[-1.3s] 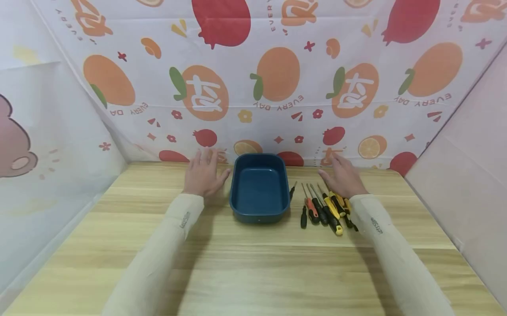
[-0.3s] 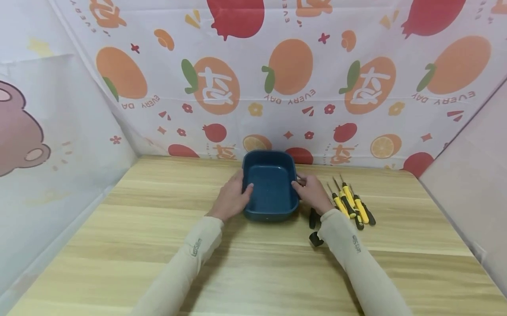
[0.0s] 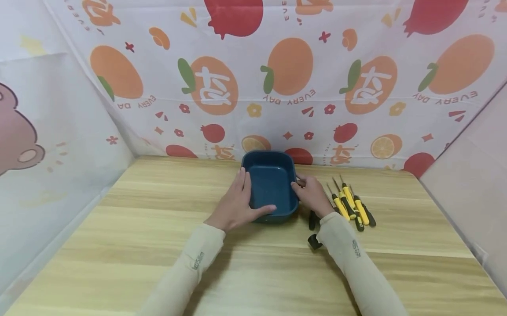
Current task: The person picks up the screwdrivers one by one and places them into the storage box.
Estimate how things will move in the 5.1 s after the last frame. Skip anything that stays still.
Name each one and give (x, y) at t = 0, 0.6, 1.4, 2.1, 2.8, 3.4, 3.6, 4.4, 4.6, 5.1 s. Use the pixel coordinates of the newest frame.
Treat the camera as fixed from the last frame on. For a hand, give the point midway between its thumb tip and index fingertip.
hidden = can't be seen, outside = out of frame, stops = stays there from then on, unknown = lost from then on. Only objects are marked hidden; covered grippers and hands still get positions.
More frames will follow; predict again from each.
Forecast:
small black screwdriver: hidden hidden (302, 189) (300, 185) (296, 169) (266, 180) (258, 186) (250, 191) stops
right hand: (280, 177) (279, 176) (290, 191) (289, 190) (282, 167) (252, 177) (244, 184) (237, 191) (236, 192) (235, 187)

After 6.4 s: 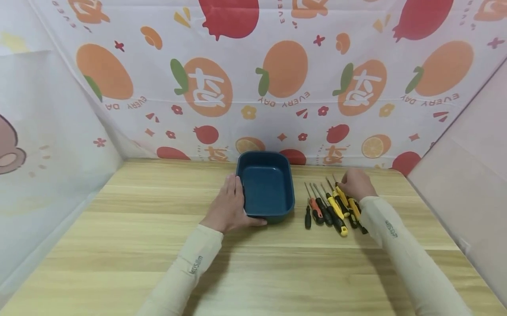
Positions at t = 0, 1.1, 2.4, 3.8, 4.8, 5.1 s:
yellow screwdriver with black collar: (341, 192) (339, 187) (269, 172) (251, 196) stops
right hand: (329, 189) (328, 195) (255, 174) (238, 197) (237, 195) (244, 187)

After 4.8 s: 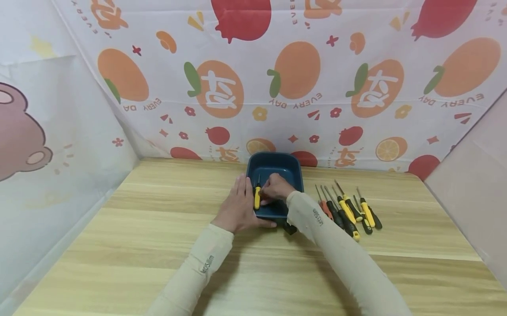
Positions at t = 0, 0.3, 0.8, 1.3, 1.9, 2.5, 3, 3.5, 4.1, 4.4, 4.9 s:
yellow screwdriver with black collar: (366, 211) (366, 211) (366, 211) (366, 211) (366, 211) (367, 213) (366, 205) (341, 186) (303, 180) (285, 182) (273, 195)
right hand: (247, 195) (253, 187) (283, 173) (337, 180) (350, 207) (348, 207) (351, 198) (328, 180) (288, 170) (271, 172) (260, 186)

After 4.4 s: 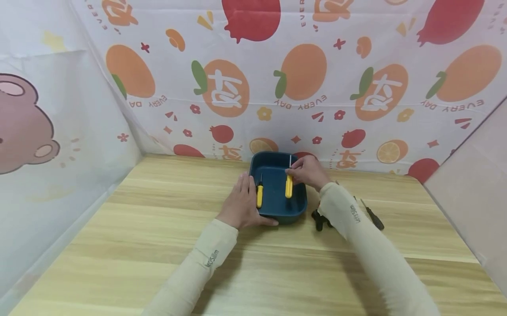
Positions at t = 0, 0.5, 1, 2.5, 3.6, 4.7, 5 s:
yellow screwdriver with black collar: (289, 182) (277, 194) (272, 200) (266, 195) stops
black-handled screwdriver: (375, 219) (375, 219) (375, 219) (375, 219) (375, 219) (374, 215) (363, 198)
right hand: (275, 171) (263, 185) (258, 191) (253, 190) (338, 176) (360, 214) (349, 198)

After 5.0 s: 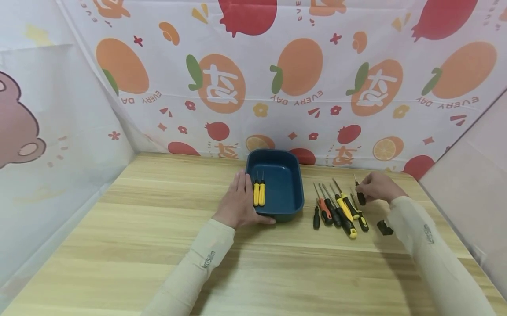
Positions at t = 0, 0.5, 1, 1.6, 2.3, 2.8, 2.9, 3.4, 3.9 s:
black-handled screwdriver: (360, 193) (320, 179) (290, 175) (273, 191) (268, 195) stops
right hand: (345, 193) (306, 173) (275, 169) (259, 187) (255, 192) (254, 190) (254, 189) (265, 175) (313, 172)

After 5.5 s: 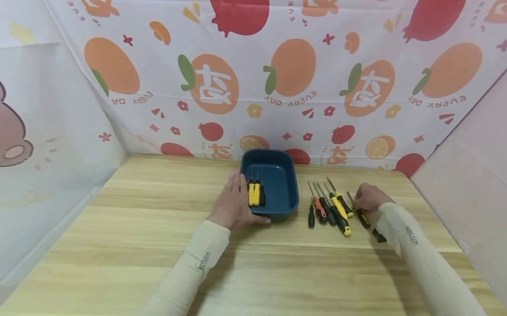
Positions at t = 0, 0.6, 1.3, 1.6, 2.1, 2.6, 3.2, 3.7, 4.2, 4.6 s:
black screwdriver with yellow accents: (361, 216) (339, 193) (293, 183) (282, 187) (271, 192) (273, 196) (270, 198) stops
right hand: (345, 209) (324, 184) (277, 172) (267, 175) (260, 183) (259, 186) (256, 188) (255, 189) (259, 173) (288, 168)

